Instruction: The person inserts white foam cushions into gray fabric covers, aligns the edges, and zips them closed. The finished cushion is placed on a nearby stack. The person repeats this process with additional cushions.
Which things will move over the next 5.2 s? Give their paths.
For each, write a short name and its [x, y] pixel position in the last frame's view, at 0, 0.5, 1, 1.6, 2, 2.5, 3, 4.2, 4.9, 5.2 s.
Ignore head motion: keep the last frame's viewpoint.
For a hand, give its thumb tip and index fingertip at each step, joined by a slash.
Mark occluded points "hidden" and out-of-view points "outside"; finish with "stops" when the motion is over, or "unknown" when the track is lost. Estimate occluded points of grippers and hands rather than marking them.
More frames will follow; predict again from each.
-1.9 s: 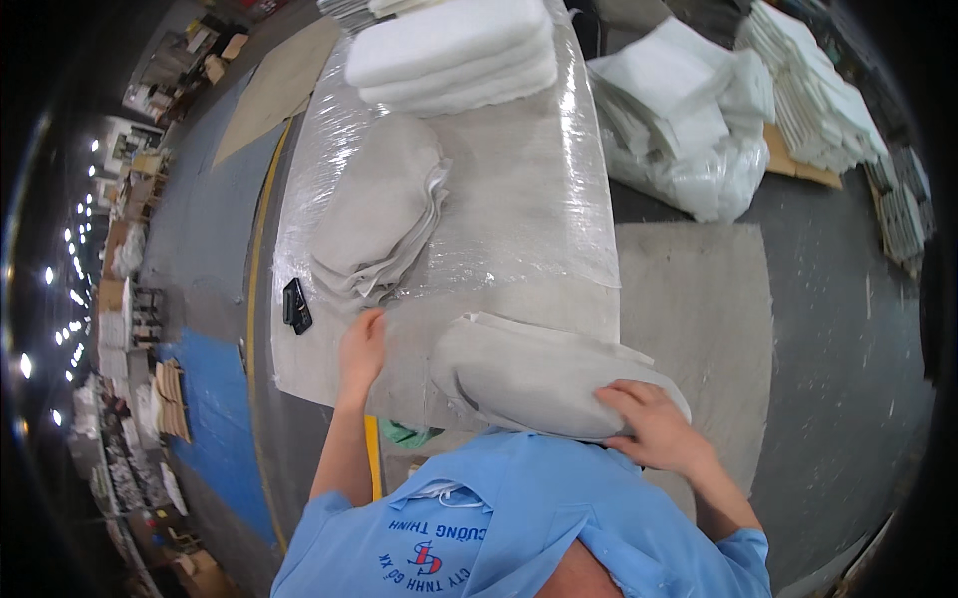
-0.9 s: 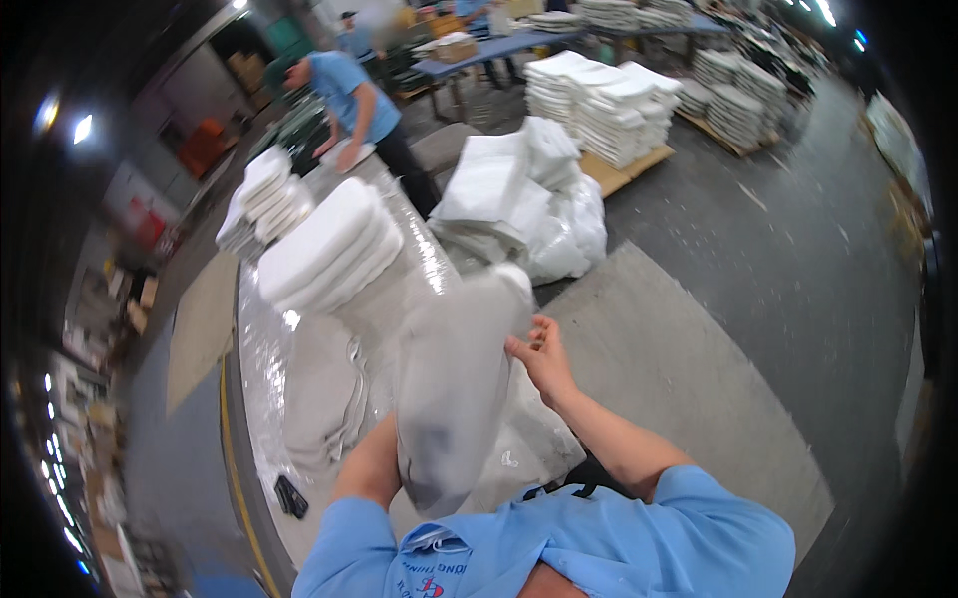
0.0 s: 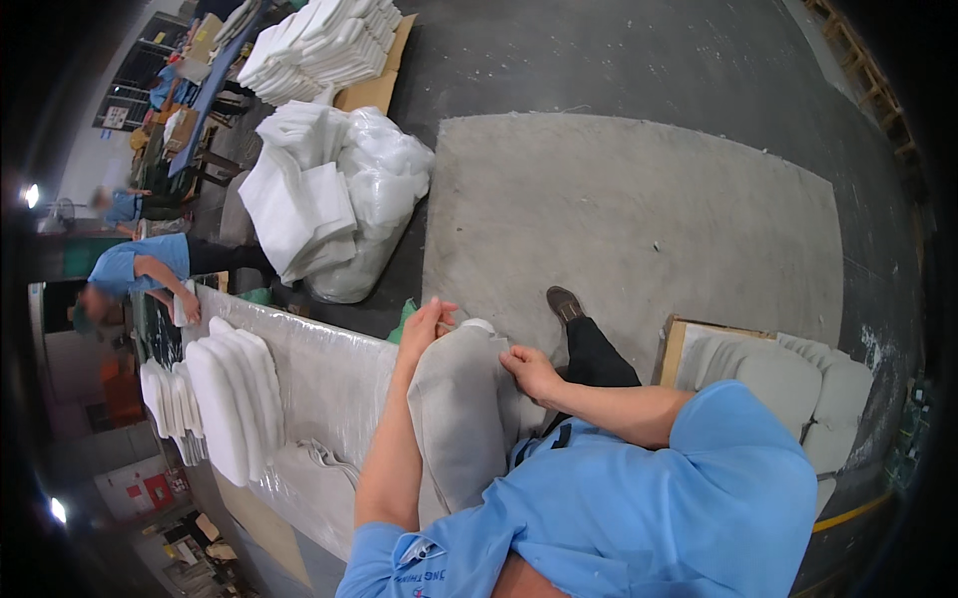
foam cushion in gray fabric cover: [458, 416] [467, 413] [461, 418] [467, 413] [467, 417] [478, 406] [492, 407] [524, 409] [498, 429] [492, 421]
left hand: [437, 296]/[456, 312] [493, 312]/[482, 328] [493, 344]/[477, 332] [495, 332]/[479, 337] [496, 340]/[483, 336] [495, 314]/[491, 324] [499, 314]/[493, 326] [517, 326]/[516, 340] [466, 418]/[491, 413] [453, 425]/[466, 425]
right hand: [497, 355]/[498, 365] [498, 336]/[493, 348] [501, 340]/[495, 355] [495, 343]/[486, 354] [503, 339]/[497, 356] [506, 323]/[498, 334] [505, 320]/[496, 330] [519, 334]/[511, 342] [430, 320]/[450, 354] [414, 374]/[446, 369]

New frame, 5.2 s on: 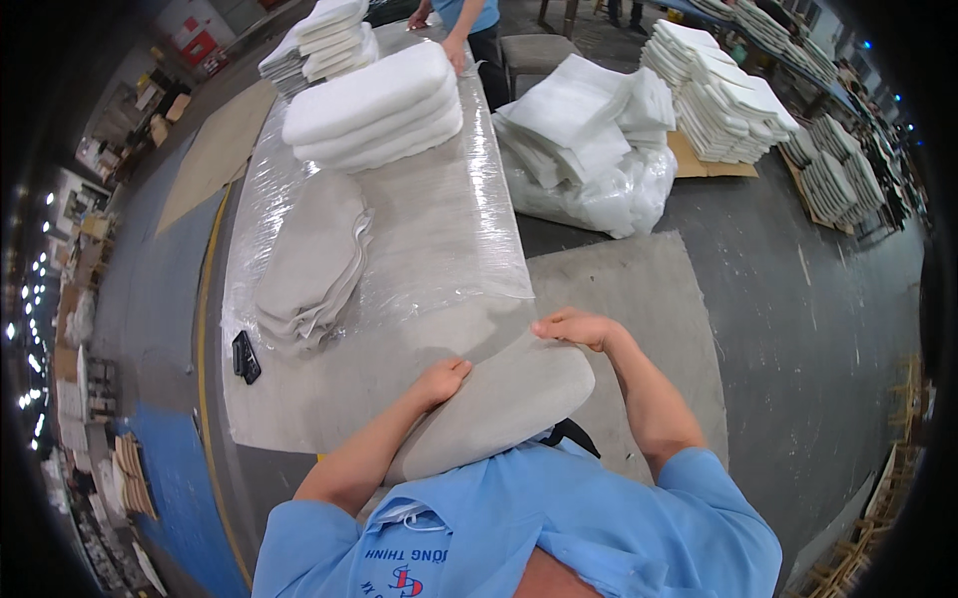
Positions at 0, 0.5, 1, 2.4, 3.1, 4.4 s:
foam cushion in gray fabric cover: [497, 401] [492, 406] [497, 392] [447, 427] [452, 347] [484, 413]
left hand: [469, 362]/[465, 371] [450, 385]/[442, 394] [435, 370]/[436, 385] [416, 453]/[421, 443] [423, 324]/[428, 331] [403, 388]/[402, 390]
right hand: [531, 320]/[535, 343] [500, 333]/[508, 329] [490, 311]/[503, 314] [506, 407]/[461, 390] [473, 400]/[475, 374] [483, 333]/[478, 320]

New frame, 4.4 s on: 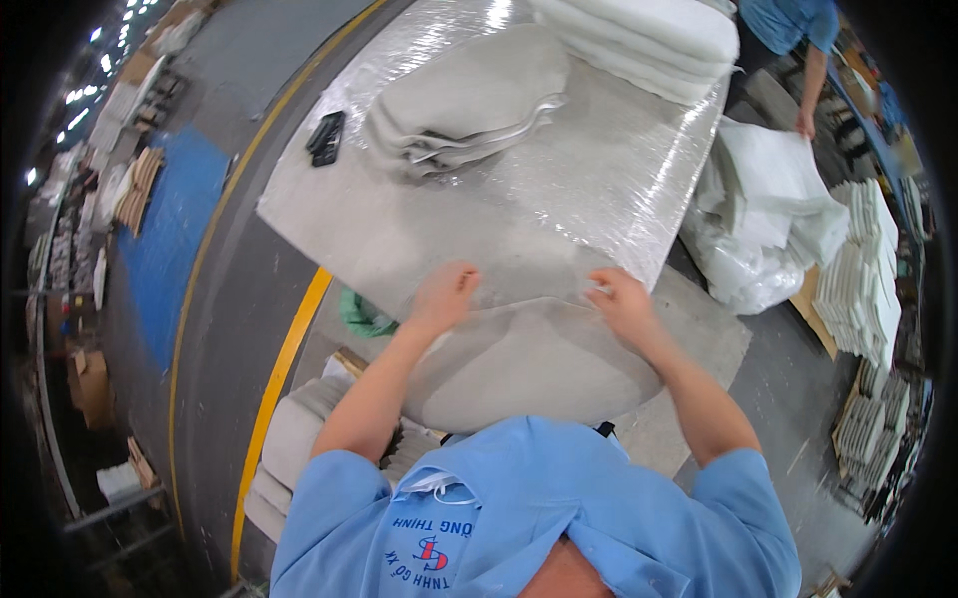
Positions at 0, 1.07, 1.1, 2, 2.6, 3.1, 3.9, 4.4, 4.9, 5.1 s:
foam cushion in gray fabric cover: [531, 363] [538, 391] [539, 388] [588, 285] [588, 286] [621, 261] [629, 292] [626, 293] [622, 287] [612, 281]
left hand: [478, 283]/[472, 282] [416, 354]/[415, 368] [416, 353]/[415, 367] [477, 302]/[483, 310] [485, 301]/[479, 303] [520, 377]/[503, 324] [540, 393]/[562, 334] [686, 237]/[697, 211] [694, 209]/[695, 195] [685, 201]/[680, 192]
right hand: [589, 296]/[591, 280] [623, 336]/[618, 356] [624, 336]/[618, 355] [691, 235]/[694, 243] [606, 312]/[605, 309] [711, 262]/[675, 223] [696, 236]/[718, 227] [718, 229]/[711, 230] [710, 193]/[682, 189] [696, 196]/[669, 186]

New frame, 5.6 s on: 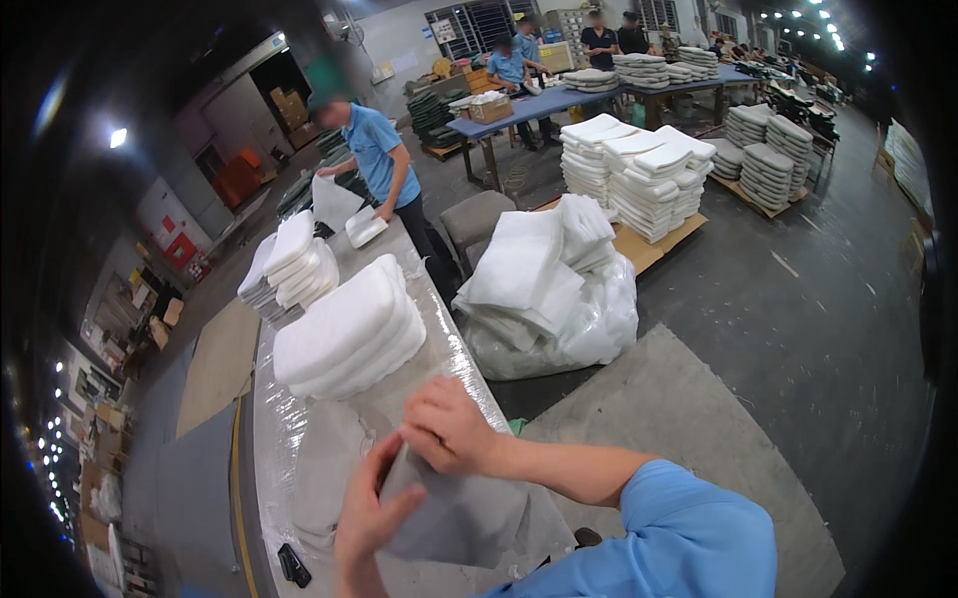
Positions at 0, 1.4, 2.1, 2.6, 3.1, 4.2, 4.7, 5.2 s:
foam cushion in gray fabric cover: [457, 508] [458, 584] outside [484, 562] [490, 525] [510, 500] [504, 502] [501, 523]
left hand: [420, 486]/[398, 434] outside outside outside [496, 585]/[507, 579] [480, 493]/[471, 474] [441, 421]/[443, 420] [428, 424]/[438, 434]
right hand: [405, 424]/[412, 418] [483, 513]/[482, 514] [483, 506]/[484, 519] [458, 471]/[442, 473] [451, 435]/[442, 430] [450, 416]/[453, 412] [446, 415]/[446, 410] [442, 420]/[443, 421]

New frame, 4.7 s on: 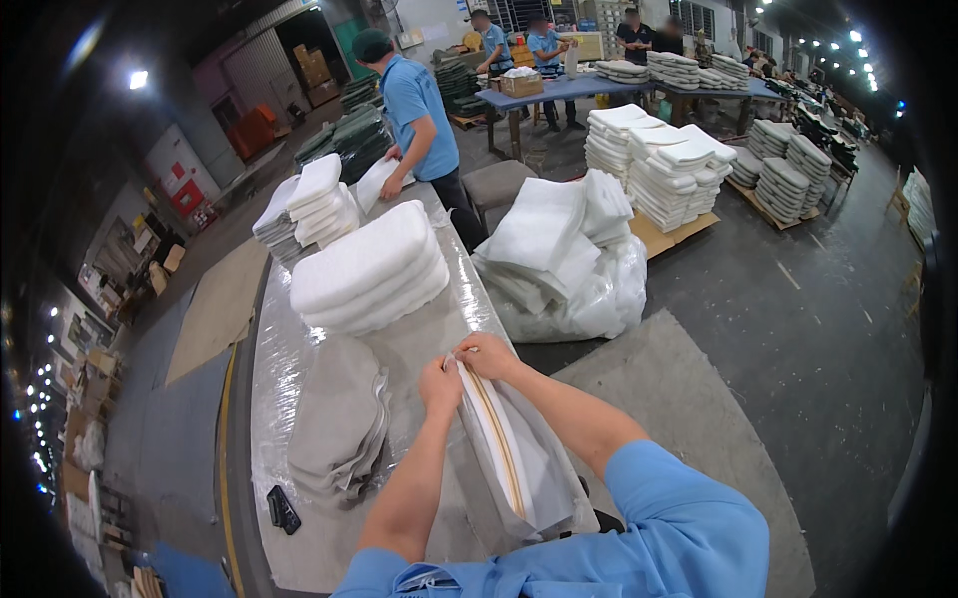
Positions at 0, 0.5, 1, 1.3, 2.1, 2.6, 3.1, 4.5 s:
foam cushion in gray fabric cover: [507, 448] [506, 468] [503, 445] [501, 440] [502, 453] [502, 447] [493, 439] [446, 470]
left hand: [451, 359]/[451, 360] [438, 361]/[446, 372] [452, 362]/[449, 372] [446, 341]/[442, 347] [450, 386]/[467, 385] [495, 415]/[513, 422] [468, 398]/[486, 405] [394, 359]/[415, 379]
right hand: [455, 354]/[454, 350] [452, 357]/[453, 359] [462, 358]/[454, 347] [451, 356]/[448, 354] [468, 358]/[467, 362] [468, 355]/[470, 357] [460, 360]/[463, 362] [403, 402]/[404, 402]

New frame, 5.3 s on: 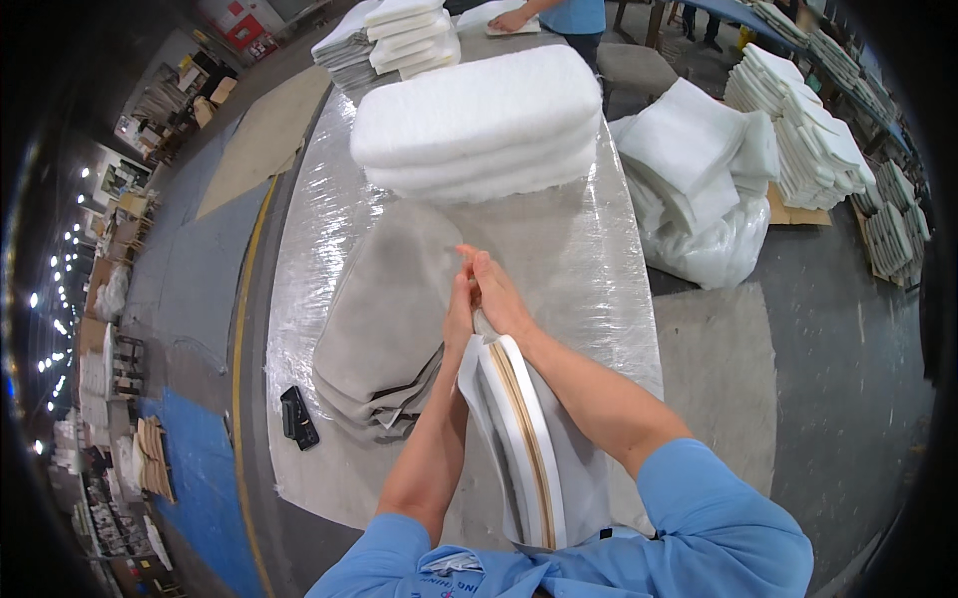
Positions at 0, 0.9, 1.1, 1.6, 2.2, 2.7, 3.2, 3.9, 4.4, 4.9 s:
foam cushion in gray fabric cover: [527, 441] [539, 435] [546, 441] [544, 463] [548, 430] [548, 432] [538, 426] [551, 435] [553, 443] [552, 414]
left hand: [457, 271]/[482, 263] [442, 235]/[486, 234] [493, 212]/[550, 230] [561, 287]/[582, 286] [468, 288]/[505, 281] [484, 285]/[487, 268] [472, 285]/[501, 274] [533, 218]/[567, 238] [514, 267]/[540, 260] [506, 413]/[515, 405]
right hand: [481, 249]/[458, 251] [490, 331]/[484, 326] [488, 334]/[486, 332] [500, 362]/[496, 364] [527, 247]/[498, 263] [509, 231]/[479, 222] [497, 288]/[479, 268] [498, 320]/[499, 320] [513, 333]/[507, 330] [514, 277]/[498, 289]

